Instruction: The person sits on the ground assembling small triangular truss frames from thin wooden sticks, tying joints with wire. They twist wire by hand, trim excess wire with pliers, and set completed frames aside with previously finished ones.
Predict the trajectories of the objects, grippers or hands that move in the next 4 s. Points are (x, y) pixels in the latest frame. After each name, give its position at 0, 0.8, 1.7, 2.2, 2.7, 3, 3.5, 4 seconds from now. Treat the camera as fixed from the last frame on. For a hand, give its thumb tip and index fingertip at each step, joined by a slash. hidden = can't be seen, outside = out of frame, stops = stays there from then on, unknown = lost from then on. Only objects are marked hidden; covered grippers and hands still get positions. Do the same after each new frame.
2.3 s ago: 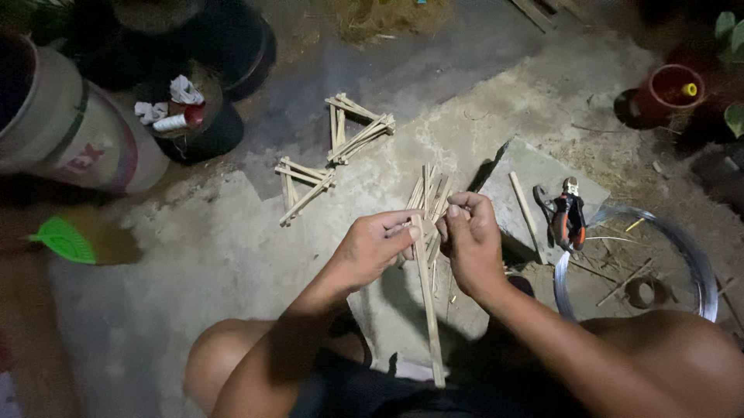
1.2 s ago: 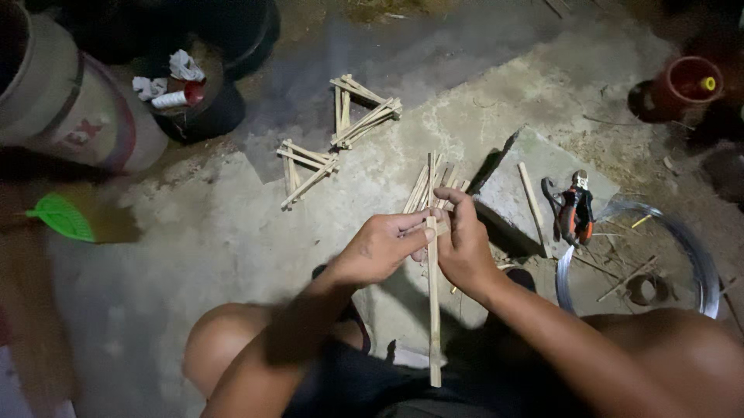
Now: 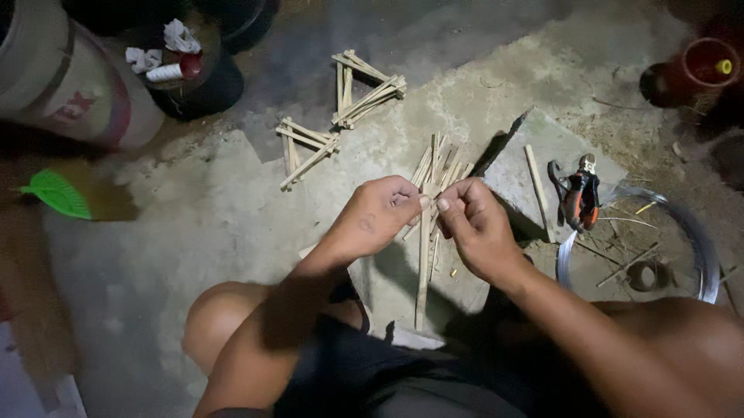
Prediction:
pair of thin wooden sticks: (423, 262) (418, 269) (415, 271) (416, 270) (416, 268) (415, 269) (422, 295) (400, 280)
short piece of tie wire: (435, 200) (431, 206) (424, 209) (433, 211) (431, 212) (436, 219) (442, 230) (430, 223)
left hand: (422, 202)/(420, 204) (419, 207)/(415, 212) (422, 217)/(417, 213) (426, 213)/(421, 221) (424, 216)/(417, 222) (420, 208)/(416, 216) (433, 236)/(429, 239) (426, 242)/(418, 234)
right hand: (442, 201)/(444, 203) (434, 211)/(435, 184) (431, 215)/(433, 209) (439, 220)/(436, 212) (435, 218)/(433, 208) (448, 223)/(447, 227) (434, 236)/(433, 235) (439, 225)/(436, 213)

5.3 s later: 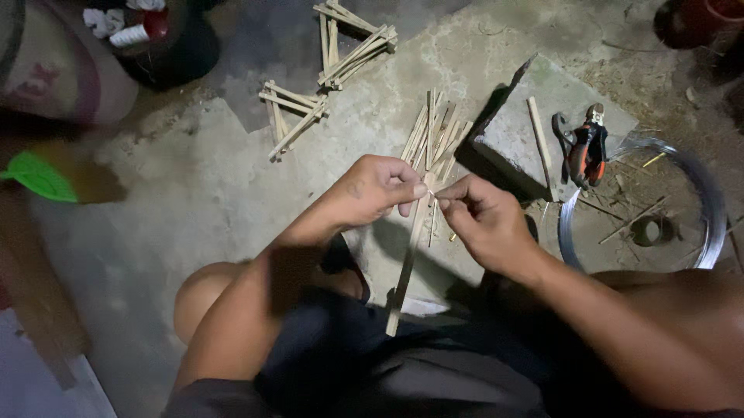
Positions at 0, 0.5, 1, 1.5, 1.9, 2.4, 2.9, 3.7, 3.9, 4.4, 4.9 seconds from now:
pair of thin wooden sticks: (410, 255) (408, 265) (403, 286) (394, 246) (402, 250) (416, 238) (436, 233) (428, 213) (425, 211) (355, 222) (345, 212)
short piece of tie wire: (434, 196) (433, 204) (434, 218) (418, 187) (422, 188) (421, 175) (418, 166) (417, 154) (416, 154) (421, 151) (436, 151)
left hand: (421, 190)/(418, 197) (421, 195)/(420, 203) (430, 242)/(420, 246) (415, 200)/(408, 195) (418, 188)/(417, 191) (417, 167)/(415, 174) (398, 168)/(409, 167) (409, 176)/(409, 154) (409, 174)/(407, 152) (415, 166)/(412, 145) (426, 162)/(426, 138)
right hand: (444, 206)/(442, 206) (447, 217)/(446, 217) (430, 204)/(428, 203) (429, 190)/(432, 185) (445, 205)/(431, 193) (434, 197)/(429, 177) (413, 180)/(428, 178) (414, 165)/(429, 164) (417, 166)/(430, 163) (421, 167)/(432, 158) (452, 157)/(450, 171)

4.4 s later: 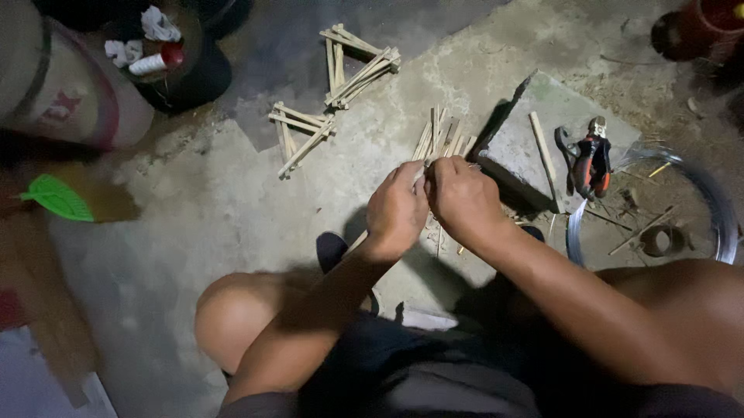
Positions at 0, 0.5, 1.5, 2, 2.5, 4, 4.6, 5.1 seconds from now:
pair of thin wooden sticks: (363, 237) (353, 227) (344, 227) (409, 203) (412, 202) (405, 196) (324, 216) (326, 207)
short piece of tie wire: (427, 166) (441, 165) (429, 165) (414, 158) (410, 156) (409, 155) (407, 144) (406, 132)
orange and black wire cutters: (594, 157) (594, 157) (594, 157) (594, 157) (589, 148) (599, 141) (627, 96) (426, 203)
left hand: (421, 181)/(418, 161) (432, 177)/(431, 154) (421, 173)/(420, 154) (412, 173)/(406, 158) (415, 170)/(407, 155) (408, 167)/(404, 150) (403, 159)/(399, 138) (401, 148)/(394, 138)
right hand: (427, 181)/(438, 173) (457, 171)/(456, 185) (434, 172)/(440, 170) (519, 111)/(533, 107) (575, 144)/(598, 155) (574, 160)/(613, 146) (587, 115)/(590, 115) (423, 234)/(411, 216)

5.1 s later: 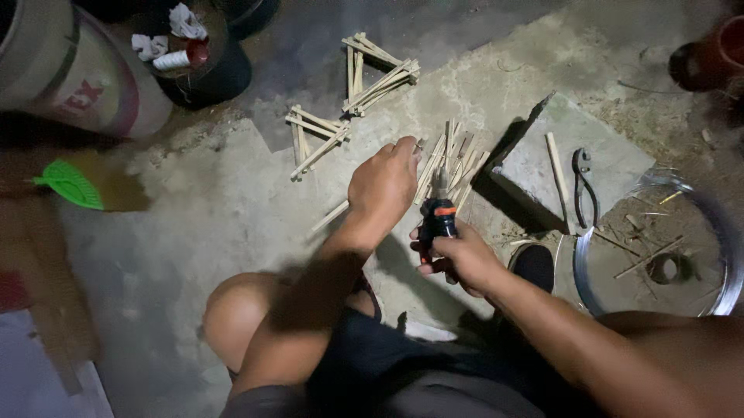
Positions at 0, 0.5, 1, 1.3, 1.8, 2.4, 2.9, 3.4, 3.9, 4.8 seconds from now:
pair of thin wooden sticks: (337, 212) (340, 214) (341, 213) (341, 214) (343, 217) (341, 217) (425, 222) (438, 217) (419, 205) (324, 212)
short piece of tie wire: (421, 144) (428, 152) (430, 154) (430, 154) (429, 155) (424, 157) (428, 178) (433, 168) (429, 153) (415, 153)
orange and black wire cutters: (438, 216) (441, 204) (441, 202) (444, 203) (445, 201) (457, 186) (544, 180) (520, 202) (473, 242) (473, 242)
dark metal pliers: (585, 185) (585, 185) (585, 185) (585, 185) (585, 185) (585, 185) (585, 185) (583, 178) (614, 105) (462, 192)
left hand: (415, 159)/(409, 148) (419, 165)/(416, 151) (421, 167)/(416, 155) (420, 168)/(417, 158) (414, 171)/(413, 161) (419, 168)/(415, 156) (430, 188)/(424, 171) (435, 177)/(430, 167) (428, 166)/(422, 146) (413, 165)/(411, 148)
right hand: (431, 246)/(419, 226) (435, 231)/(427, 224) (433, 229)/(426, 229) (434, 225)/(429, 222) (436, 226)/(437, 222) (442, 202)/(438, 200) (520, 171)/(551, 172) (561, 189)/(580, 195) (602, 106)/(615, 81) (475, 223)/(460, 176)

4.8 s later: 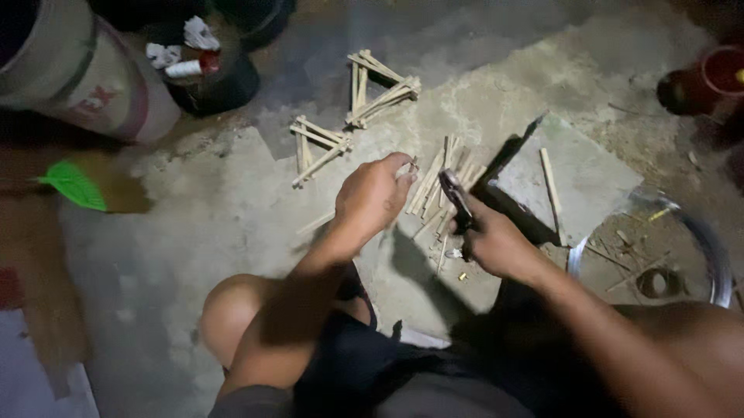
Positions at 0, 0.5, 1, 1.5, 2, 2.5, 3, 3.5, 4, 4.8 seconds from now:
pair of thin wooden sticks: (324, 218) (332, 218) (335, 220) (412, 181) (345, 211) (334, 228) (341, 228) (341, 226) (430, 177) (339, 210)
short piece of tie wire: (414, 165) (421, 171) (423, 176) (428, 176) (442, 176) (427, 173) (431, 182) (432, 182) (436, 175) (427, 156)
dark metal pliers: (458, 201) (455, 201) (451, 199) (458, 200) (469, 217) (466, 207) (456, 205) (454, 203) (461, 212) (461, 180)
left hand: (412, 177)/(410, 160) (415, 184)/(415, 167) (417, 186)/(416, 172) (426, 183)/(419, 174) (436, 184)/(434, 171) (422, 184)/(413, 182) (418, 191)/(413, 187) (416, 195)/(411, 189) (428, 183)/(423, 174) (421, 169)/(415, 165)
right hand: (470, 235)/(457, 189) (463, 241)/(464, 183) (466, 231)/(465, 183) (477, 230)/(473, 209) (469, 224)/(456, 240) (466, 237)/(471, 195) (468, 239)/(472, 188) (464, 231)/(465, 195) (457, 226)/(449, 229) (474, 202)/(471, 161)

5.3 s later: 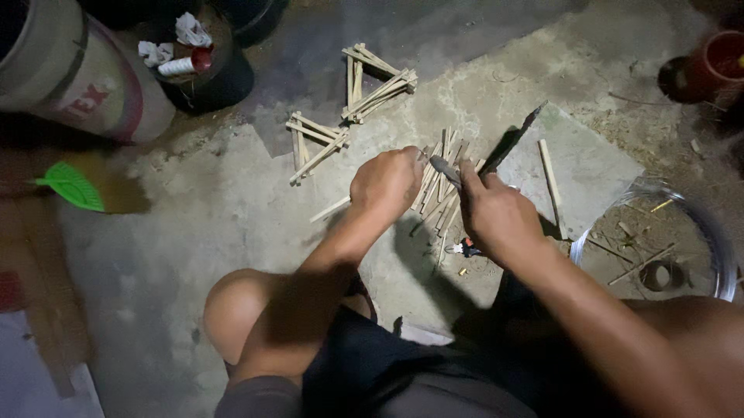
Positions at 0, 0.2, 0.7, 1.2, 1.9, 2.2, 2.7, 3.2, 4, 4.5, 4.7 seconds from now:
short piece of tie wire: (427, 156) (429, 154) (421, 151) (429, 158) (433, 160) (430, 158) (429, 161) (427, 165) (431, 169) stops
dark metal pliers: (455, 176) (455, 188) (470, 183) (458, 179) (459, 193) (460, 190) (462, 182) (455, 184) (459, 196) (462, 187) (461, 189)
right hand: (467, 196)/(466, 163) (448, 200)/(454, 205) (471, 209)/(467, 184) (474, 209)/(473, 158) (451, 209)/(437, 208) (459, 210)/(444, 199) (482, 208)/(479, 159) (475, 207)/(470, 165) (460, 215)/(463, 215) (479, 221)/(476, 169) (483, 213)/(474, 168)

